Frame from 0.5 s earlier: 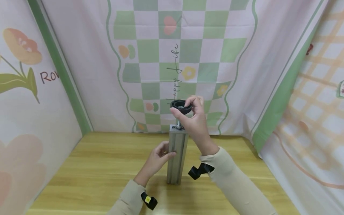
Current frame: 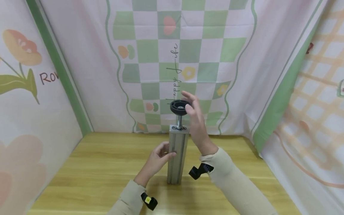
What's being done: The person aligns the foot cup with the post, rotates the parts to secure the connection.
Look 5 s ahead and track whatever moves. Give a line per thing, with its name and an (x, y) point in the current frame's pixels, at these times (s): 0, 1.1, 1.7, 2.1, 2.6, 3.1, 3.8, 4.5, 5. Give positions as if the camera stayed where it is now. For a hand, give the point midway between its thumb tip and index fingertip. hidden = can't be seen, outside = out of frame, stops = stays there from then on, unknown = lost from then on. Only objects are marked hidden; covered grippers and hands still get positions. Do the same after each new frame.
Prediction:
right hand: (190, 100) (190, 103) (190, 107) (187, 109) (193, 96) (190, 99) (190, 102) (191, 107) (187, 110)

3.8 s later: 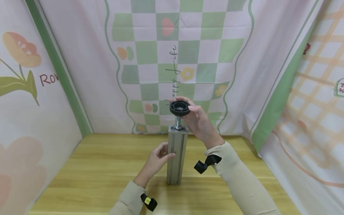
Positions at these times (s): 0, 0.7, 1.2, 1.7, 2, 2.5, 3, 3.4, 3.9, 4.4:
right hand: (189, 103) (190, 107) (186, 110) (189, 102) (189, 99) (188, 102) (187, 106) (182, 106) (183, 103) (191, 93)

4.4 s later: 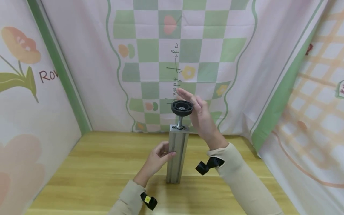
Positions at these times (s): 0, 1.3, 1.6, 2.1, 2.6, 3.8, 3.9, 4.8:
right hand: (194, 93) (187, 106) (184, 106) (190, 98) (191, 100) (188, 105) (187, 105) (193, 100)

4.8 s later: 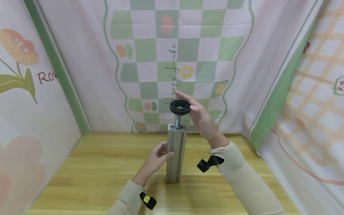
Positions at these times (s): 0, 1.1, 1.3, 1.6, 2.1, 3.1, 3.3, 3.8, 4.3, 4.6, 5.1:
right hand: (191, 99) (188, 105) (187, 104) (185, 104) (187, 101) (189, 104) (187, 106) (184, 104) (188, 100) (187, 102) (188, 104)

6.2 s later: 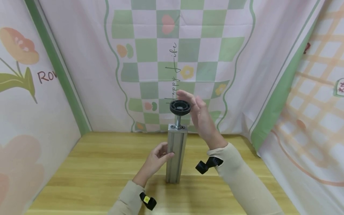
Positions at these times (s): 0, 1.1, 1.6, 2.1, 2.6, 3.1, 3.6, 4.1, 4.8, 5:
right hand: (194, 94) (190, 106) (189, 109) (192, 98) (190, 102) (191, 104) (190, 109) (186, 109) (190, 101) (189, 103)

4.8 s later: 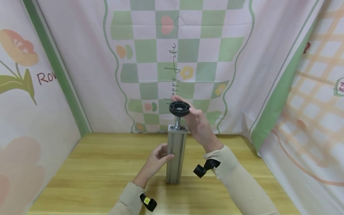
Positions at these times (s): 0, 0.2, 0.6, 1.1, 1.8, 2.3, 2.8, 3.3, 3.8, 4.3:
black foot cup with threaded stem: (180, 110) (179, 110) (179, 110) (179, 110) (179, 110) (178, 110) (178, 109) (185, 108) (201, 110) (212, 125)
aluminium profile post: (175, 155) (175, 155) (175, 155) (175, 155) (175, 154) (174, 154) (174, 153) (176, 151) (178, 147) (174, 151)
left hand: (180, 151) (180, 151) (180, 151) (180, 151) (183, 157) (184, 160) (183, 160) (184, 157) (180, 157) (172, 159)
right hand: (190, 102) (189, 104) (190, 109) (186, 112) (187, 108) (185, 111) (183, 112) (190, 111) (205, 112) (218, 128)

